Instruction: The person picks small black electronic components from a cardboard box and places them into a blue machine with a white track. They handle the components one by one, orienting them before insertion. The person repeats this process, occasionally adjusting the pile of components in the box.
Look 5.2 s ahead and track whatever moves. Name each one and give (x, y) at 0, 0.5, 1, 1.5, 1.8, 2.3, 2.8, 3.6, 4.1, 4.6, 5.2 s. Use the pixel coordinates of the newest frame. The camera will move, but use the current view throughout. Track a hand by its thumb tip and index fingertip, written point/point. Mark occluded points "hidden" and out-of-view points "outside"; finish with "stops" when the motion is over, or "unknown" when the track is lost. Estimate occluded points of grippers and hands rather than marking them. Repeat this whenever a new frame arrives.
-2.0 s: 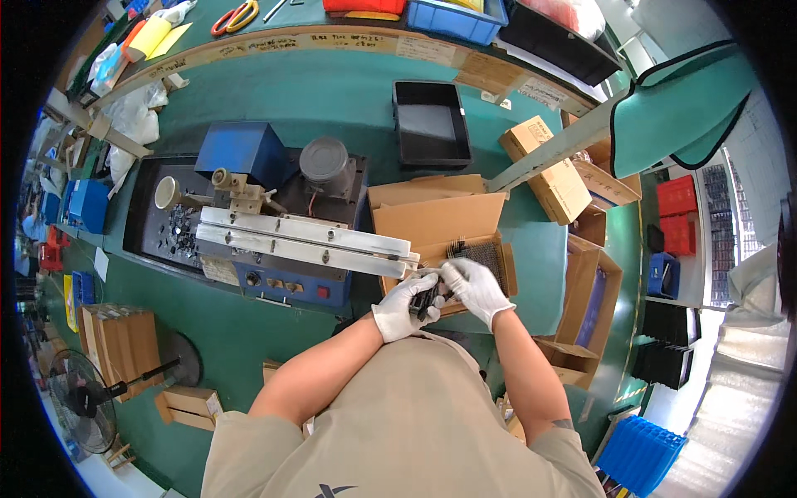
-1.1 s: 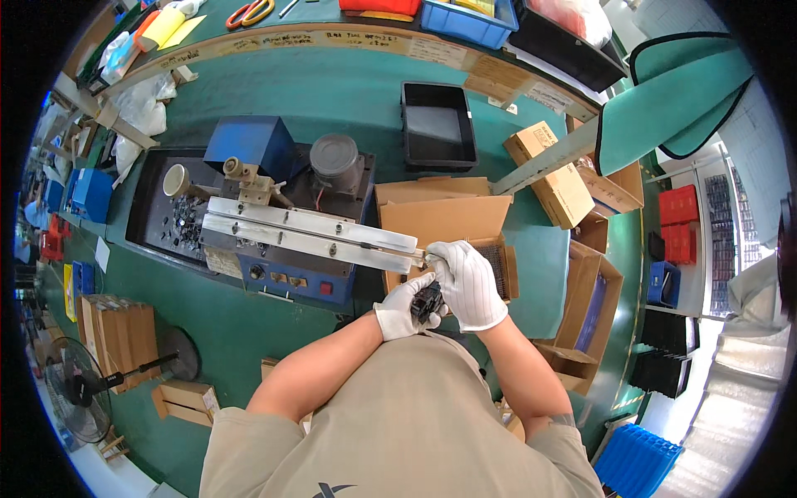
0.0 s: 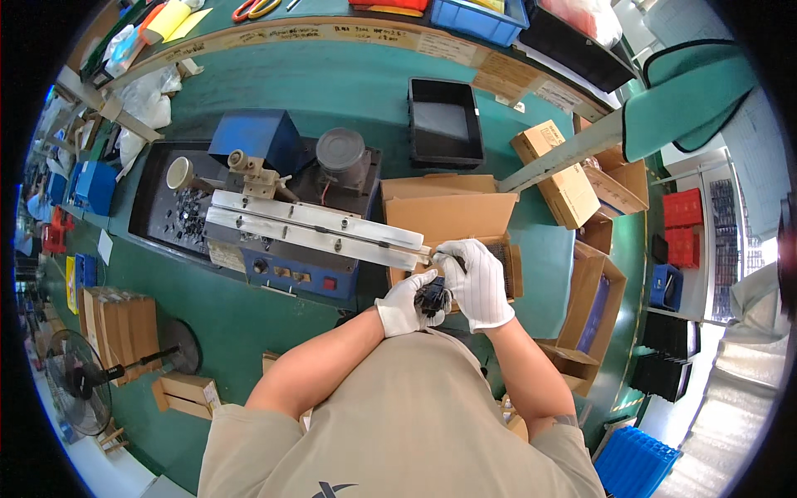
handful of black electronic components: (431, 298) (430, 298) (431, 302) (425, 311) (426, 305) (421, 304) (419, 304) (421, 307) (419, 308) (417, 314) (421, 308)
small black electronic component: (435, 254) (354, 237) (354, 237) (354, 237) (354, 237) (354, 237) (354, 237) hidden hidden hidden hidden
small black electronic component: hidden hidden hidden hidden (447, 288) (425, 252) (362, 241) (362, 241) (362, 241) (362, 241) hidden
small black electronic component: hidden hidden hidden hidden hidden hidden hidden (431, 260) (408, 253) (347, 235) (347, 235)
left hand: (429, 270)/(444, 280) (429, 270)/(445, 282) (430, 268)/(446, 282) (431, 269)/(445, 294) (430, 269)/(446, 299) (427, 269)/(437, 304) (425, 269)/(435, 299) (426, 264)/(431, 296) (421, 267)/(433, 298) (429, 274)/(444, 284) (434, 275)/(437, 297)
right hand: (446, 260)/(444, 252) (444, 252)/(447, 236) (443, 279)/(445, 276) (437, 305)/(434, 293) (446, 282)/(446, 276) (449, 260)/(443, 252) (439, 255)/(437, 237) (447, 260)/(451, 258) (429, 260)/(433, 250) (426, 311)/(421, 302) (444, 277)/(444, 270)

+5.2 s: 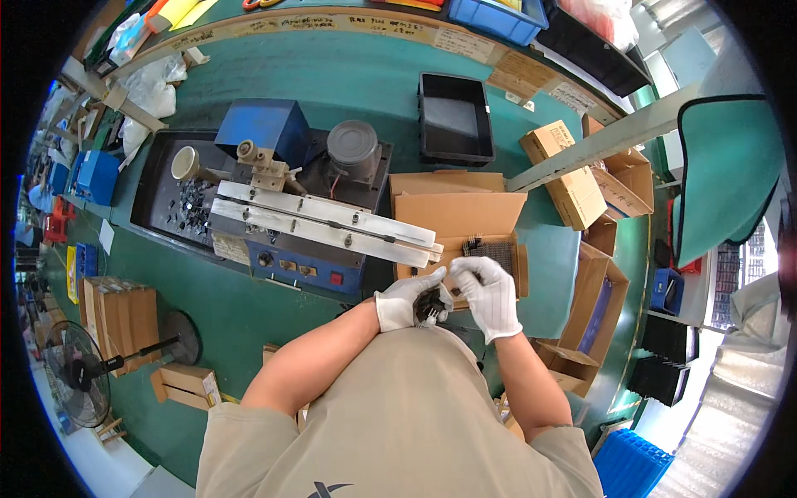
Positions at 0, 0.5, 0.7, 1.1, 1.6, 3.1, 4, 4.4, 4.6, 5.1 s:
small black electronic component: (452, 273) (444, 252) (433, 251) (424, 248) (424, 248) hidden hidden hidden hidden hidden
small black electronic component: hidden hidden hidden hidden (444, 254) (388, 238) (388, 238) hidden hidden hidden
small black electronic component: hidden hidden hidden hidden hidden (432, 247) (382, 236) stops
small black electronic component: hidden hidden hidden hidden hidden hidden hidden (438, 250) (434, 249) (379, 238)
left hand: (442, 272)/(444, 295) (439, 268)/(440, 293) (436, 268)/(445, 288) (432, 262)/(448, 282) (436, 262)/(444, 300) (442, 270)/(453, 298) (438, 263)/(452, 291) (439, 262)/(448, 296) (437, 262)/(448, 293) (432, 255)/(457, 284)
right hand: (453, 275)/(454, 268) (452, 256)/(451, 247) (439, 257)/(439, 238) (437, 300)/(437, 286) (457, 262)/(453, 251) (450, 254)/(454, 250) (453, 283)/(456, 280) (458, 253)/(458, 249) (451, 255)/(451, 248) (424, 307)/(436, 300)

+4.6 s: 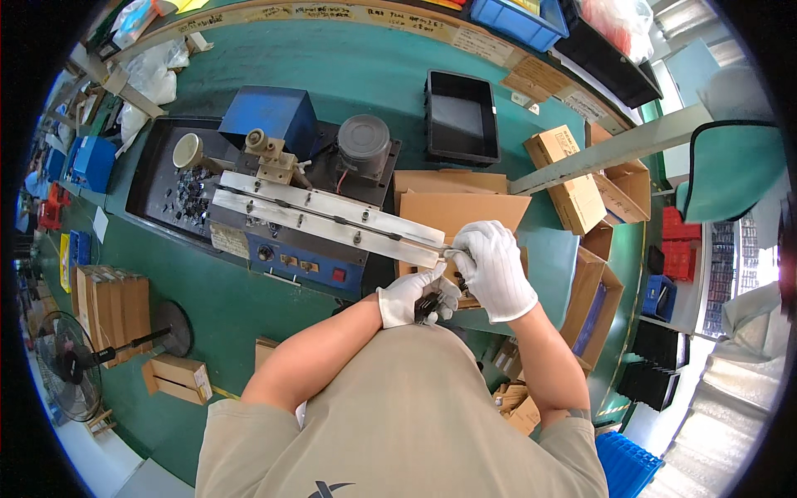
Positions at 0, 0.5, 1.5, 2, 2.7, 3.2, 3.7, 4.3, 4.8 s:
small black electronic component: (446, 250) (393, 238) (393, 238) (393, 238) (393, 238) hidden hidden hidden hidden
small black electronic component: hidden hidden (463, 255) (453, 257) (416, 247) (416, 247) (416, 247) (416, 247) hidden
small black electronic component: hidden hidden hidden hidden hidden (459, 267) (441, 251) (407, 242) (407, 242)
right hand: (458, 256)/(459, 249) (428, 307)/(439, 300) (474, 264)/(464, 246) (468, 261)/(465, 255) (427, 308)/(431, 301) (457, 273)/(457, 264) (448, 260)/(451, 243) (433, 304)/(437, 298) (434, 304)/(437, 291)

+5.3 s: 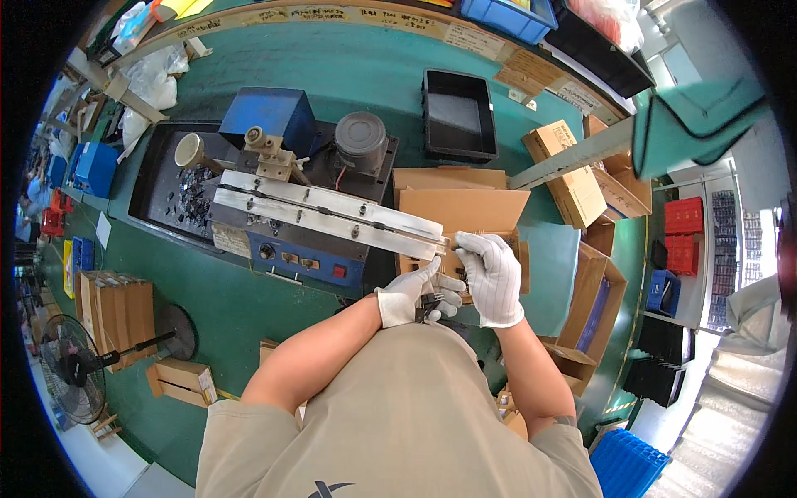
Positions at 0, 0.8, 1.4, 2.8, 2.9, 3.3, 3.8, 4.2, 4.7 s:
small black electronic component: (453, 245) (411, 235) (411, 235) hidden hidden hidden hidden hidden hidden
small black electronic component: hidden hidden (452, 243) (399, 230) (399, 230) (399, 230) hidden hidden hidden
small black electronic component: hidden hidden hidden (451, 281) (465, 258) (448, 245) (419, 235) stops
right hand: (465, 253)/(462, 239) (433, 304)/(430, 293) (458, 252)/(458, 237) (458, 278)/(458, 270) (468, 267)/(469, 253) (463, 250)/(453, 229) (444, 279)/(441, 266) (440, 285)/(443, 278) (459, 250)/(459, 241)

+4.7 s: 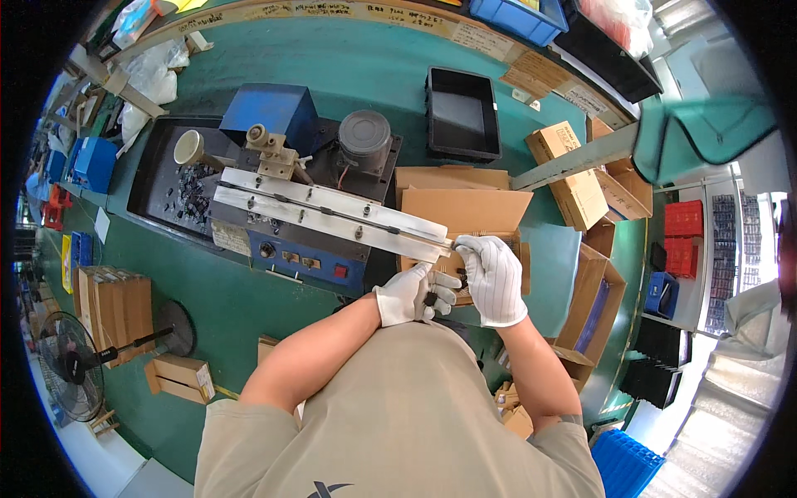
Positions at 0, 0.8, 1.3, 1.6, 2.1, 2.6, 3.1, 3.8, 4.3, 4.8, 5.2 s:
small black electronic component: (456, 245) (416, 235) (416, 235) (416, 235) hidden hidden hidden hidden hidden hidden hidden
small black electronic component: hidden hidden hidden (452, 271) (452, 244) (421, 237) (421, 237) (421, 237) hidden hidden hidden
small black electronic component: hidden hidden hidden hidden hidden hidden (438, 277) (454, 244) (427, 239) hidden hidden
left hand: (429, 255)/(455, 286) (430, 254)/(457, 279) (441, 264)/(452, 283) (444, 264)/(449, 282) (430, 255)/(450, 279) (427, 256)/(452, 264) (434, 261)/(453, 273) (434, 262)/(447, 279) (421, 266)/(434, 281) (435, 281)/(427, 268) (460, 283)/(464, 230)
right hand: (462, 252)/(462, 243) (434, 308)/(438, 294) (447, 295)/(450, 286) (454, 281)/(456, 265) (461, 254)/(455, 237) (440, 298)/(438, 282) (448, 281)/(445, 275) (466, 252)/(460, 230) (461, 246)/(468, 217) (516, 289)/(519, 281) (501, 320)/(501, 312)

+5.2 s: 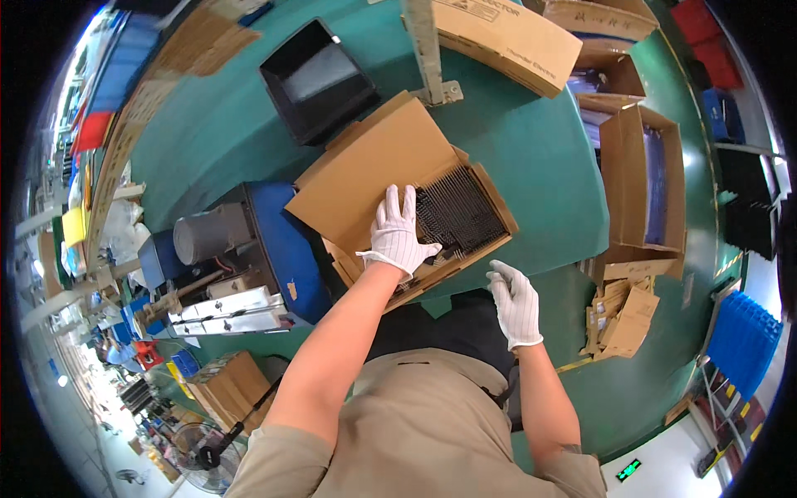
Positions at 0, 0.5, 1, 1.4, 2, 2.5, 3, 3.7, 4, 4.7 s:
large handful of black electronic components: (426, 224) (426, 224) (426, 224) (429, 226) (425, 226) (413, 218) (397, 232) (358, 257) (361, 262) (362, 279)
left hand: (437, 248)/(405, 189) (443, 253)/(422, 202) (441, 252)/(414, 200) (435, 253)/(415, 202) (435, 246)/(416, 207) (424, 237)/(417, 213) (395, 227)/(391, 219) (365, 230)/(371, 225) (362, 235)/(368, 231) (359, 246)/(372, 243)
right hand: (498, 277)/(497, 263) (511, 272)/(509, 261) (515, 271)/(512, 259) (515, 269)/(512, 257) (518, 277)/(516, 267) (514, 285)/(512, 274) (471, 275)/(470, 259) (367, 277)/(365, 237) (389, 268)/(398, 223) (375, 236)/(372, 236)

